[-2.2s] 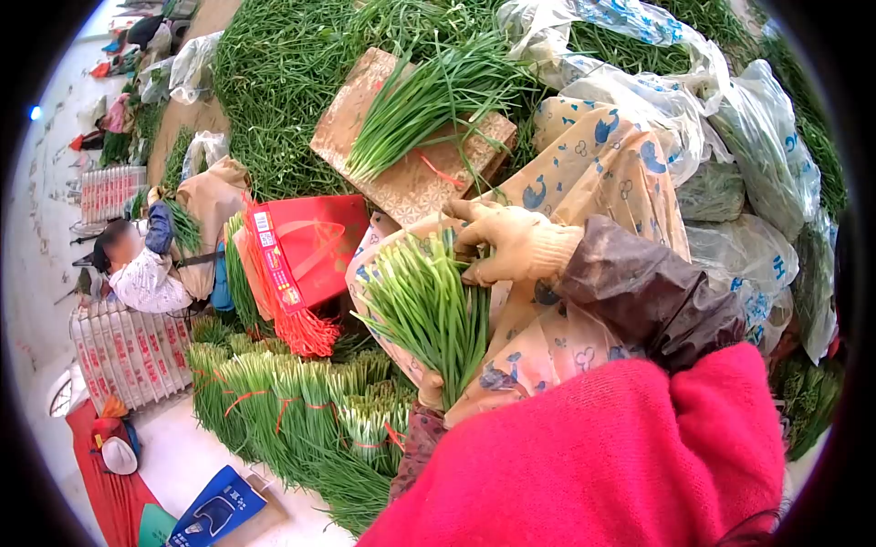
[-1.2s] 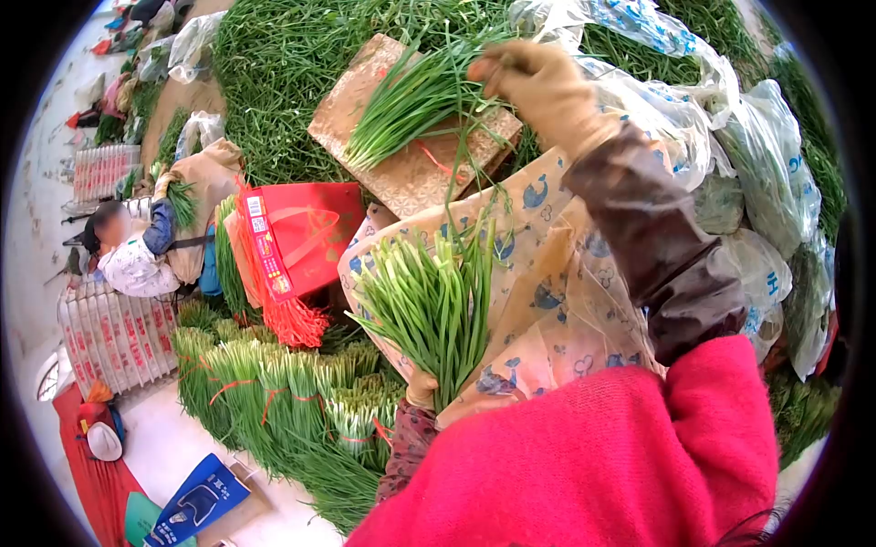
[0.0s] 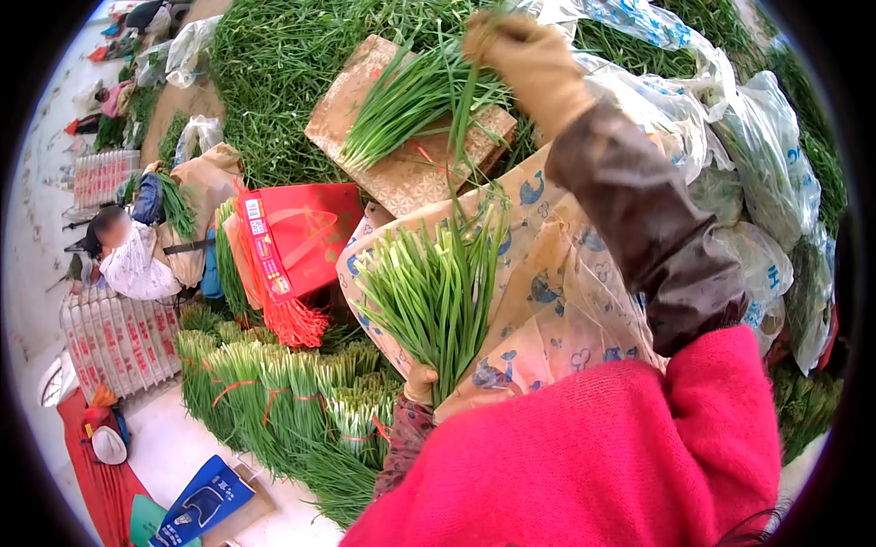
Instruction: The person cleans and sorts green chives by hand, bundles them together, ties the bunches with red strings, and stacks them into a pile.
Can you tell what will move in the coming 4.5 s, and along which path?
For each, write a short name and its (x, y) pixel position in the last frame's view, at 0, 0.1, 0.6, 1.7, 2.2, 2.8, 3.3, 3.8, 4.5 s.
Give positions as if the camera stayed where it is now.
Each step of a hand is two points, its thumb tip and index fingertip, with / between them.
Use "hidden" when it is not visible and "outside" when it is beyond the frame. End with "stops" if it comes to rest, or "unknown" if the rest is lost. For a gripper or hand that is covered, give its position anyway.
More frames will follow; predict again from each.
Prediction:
bunch of green chives: (438, 304) (431, 302) (430, 295) (479, 304) (486, 297) (489, 283) (481, 289) (451, 304) (437, 325)
left hand: (428, 377)/(443, 331) (429, 375)/(443, 329) (433, 363)/(410, 297) (461, 340)/(460, 295) (461, 329)/(466, 292) (473, 336)/(473, 298) (443, 327)/(454, 305) (440, 344)/(450, 311) (377, 341)/(350, 311)
right hand: (469, 54)/(476, 43) (483, 33)/(499, 9) (440, 246)/(431, 191) (418, 265)/(394, 261) (440, 260)/(439, 226) (429, 198)/(420, 184) (465, 123)/(471, 111) (473, 287)/(405, 204) (480, 287)/(413, 239)

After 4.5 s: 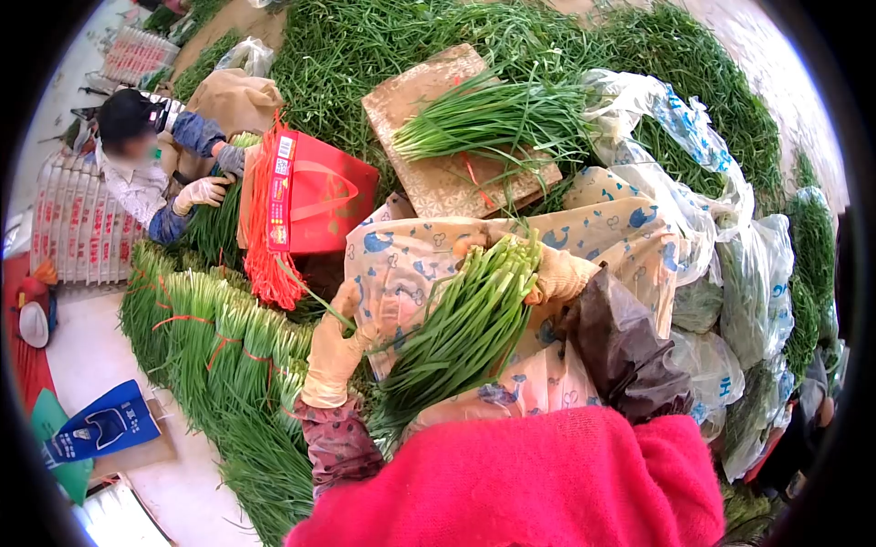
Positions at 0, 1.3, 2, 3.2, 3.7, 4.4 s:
bunch of green chives: (465, 325) (526, 136) (485, 111) (469, 115) (617, 9) (475, 217)
left hand: (383, 324)/(357, 285) (444, 171)/(410, 116) (439, 127)/(439, 106) (315, 199)/(290, 213) (485, 141)/(430, 59) (480, 222)/(491, 185)
right hand: (527, 302)/(465, 240) (566, 85)/(569, 72) (503, 101)/(484, 88) (494, 100)/(476, 79) outside (516, 52)/(509, 58)

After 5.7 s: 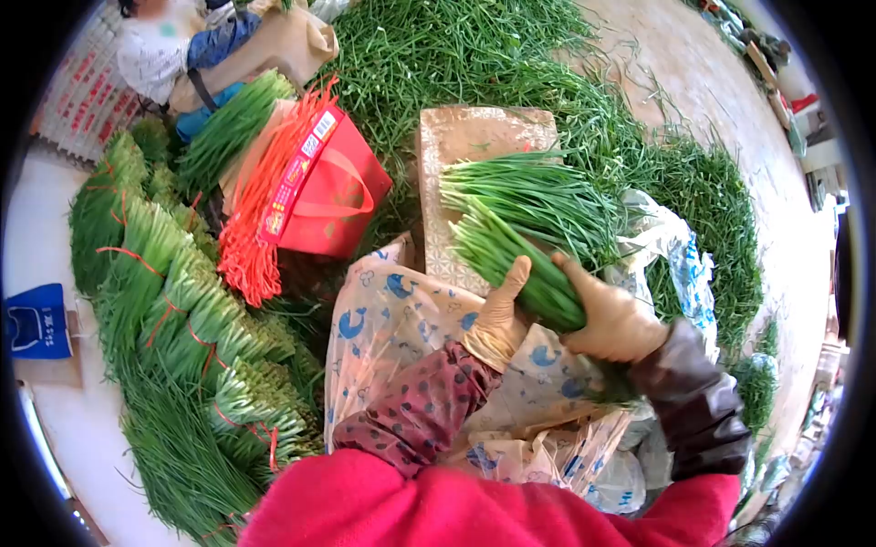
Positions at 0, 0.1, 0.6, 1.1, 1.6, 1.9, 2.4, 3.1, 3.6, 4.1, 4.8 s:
bunch of green chives: (534, 280) (560, 282) (551, 289) (515, 285) (523, 333) (501, 316) (498, 304) (496, 295) (478, 284) (542, 284) (512, 188)
left hand: (524, 262)/(533, 254) (538, 265)/(559, 260) (541, 276)/(579, 272) (523, 330)/(544, 290) (513, 384)/(557, 335) (499, 358)/(534, 314) (496, 339)/(523, 311) (491, 333)/(516, 319) (487, 311)/(501, 291) (563, 346)/(579, 310) (411, 199)/(404, 192)
right hand: (569, 341)/(565, 258) (596, 337)/(584, 265) (574, 320)/(574, 271) (522, 396)/(521, 359) (590, 258)/(590, 241) (699, 197)/(694, 187) (534, 257)/(539, 237) (543, 274)/(554, 247) (544, 384)/(536, 349) (536, 314)/(547, 247) (510, 206)/(495, 152)

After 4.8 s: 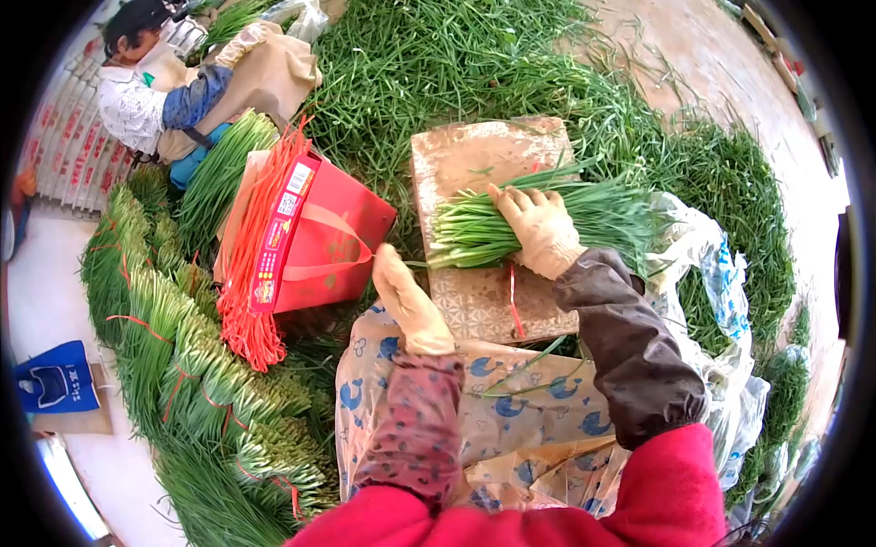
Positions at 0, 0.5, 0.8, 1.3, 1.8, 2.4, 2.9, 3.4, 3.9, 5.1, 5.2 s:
bunch of green chives: (520, 226) (545, 219) (579, 222) hidden hidden hidden hidden hidden hidden hidden hidden
bunch of green chives: hidden hidden hidden hidden hidden hidden hidden (674, 394) (659, 378) (680, 422) (682, 417)
translucent plastic bag with blue print: (684, 356) (684, 356) (684, 356) (684, 356) (682, 390) (669, 394) (684, 404) (660, 400) (651, 384) (717, 405) (700, 410)
left hand: (400, 260)/(395, 246) (487, 233)/(443, 181) (514, 266)/(525, 179) (500, 265)/(523, 187) (489, 262)/(533, 177) (636, 314)/(693, 280) (658, 407)/(687, 394) (666, 363)/(678, 360) (685, 345)/(699, 355) (736, 402)/(752, 390) (715, 419)/(725, 401)
right hand: (520, 245)/(495, 185) (532, 231)/(522, 184) (540, 247)/(540, 197) (700, 305)/(715, 291) (685, 412)/(700, 393) (642, 441)/(652, 420) (643, 424)/(657, 404) (675, 413)/(676, 402) (664, 390)/(675, 371) (665, 410)/(662, 416) (667, 402)/(668, 403)

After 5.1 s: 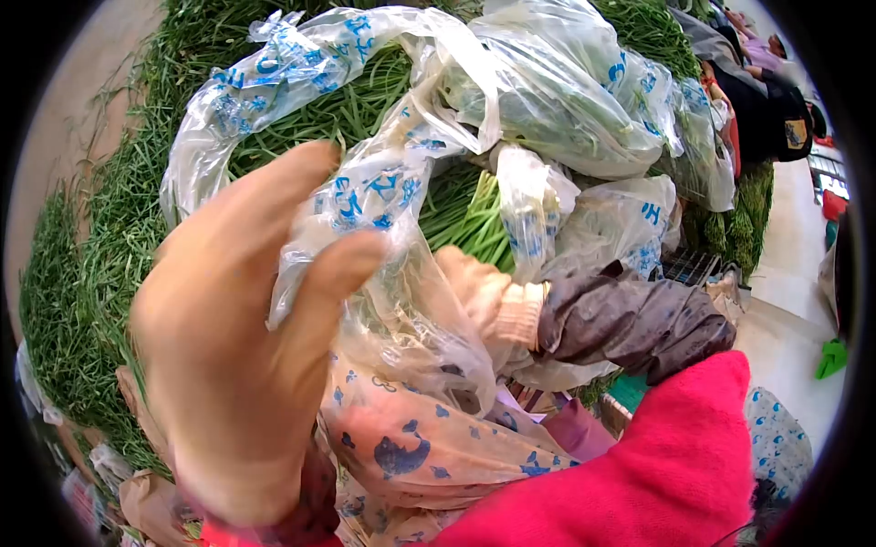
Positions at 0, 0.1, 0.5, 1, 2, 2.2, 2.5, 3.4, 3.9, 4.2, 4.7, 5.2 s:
bunch of green chives: (472, 232) (461, 233) (406, 225) (303, 259) hidden (442, 234) (442, 280) outside outside outside outside outside
translucent plastic bag with blue print: (404, 260) (416, 278) (448, 236) (445, 256) (424, 250) (433, 260) (500, 238) stops
left hand: (381, 251)/(362, 159) (440, 271)/(424, 187) (410, 244)/(423, 226) (298, 276)/(307, 229) (503, 381)/(498, 339) (519, 419)/(523, 379) (433, 531)/(416, 513) outside outside (246, 541)/(217, 538) outside outside
right hand: (419, 294)/(436, 290) (399, 299)/(408, 285) (400, 331)/(373, 304) (504, 236)/(486, 195) unknown

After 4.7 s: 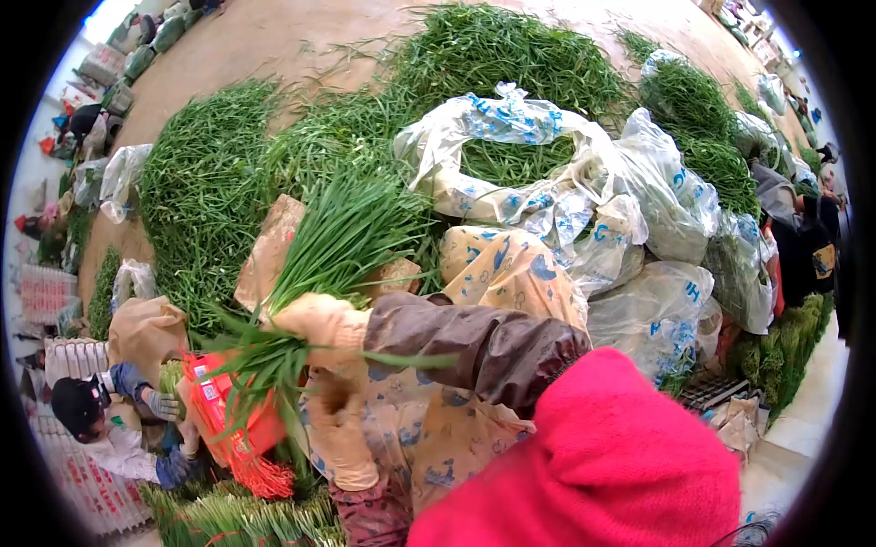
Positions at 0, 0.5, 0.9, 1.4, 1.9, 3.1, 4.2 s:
bunch of green chives: (281, 358) (456, 429) (356, 397) (420, 408) (415, 450) (424, 434) (441, 441)
left hand: (356, 397)/(320, 379) (363, 378)/(397, 334) (378, 402)/(392, 387) (433, 477)/(435, 458) (435, 497)/(435, 463) (424, 497)/(366, 425) (453, 467)/(437, 428)
right hand: (288, 358)/(269, 338) (400, 459)/(380, 442) (463, 439)/(414, 428) (457, 263)/(416, 276) (420, 373)/(386, 322) (418, 326)/(377, 375) (412, 388)/(394, 394)

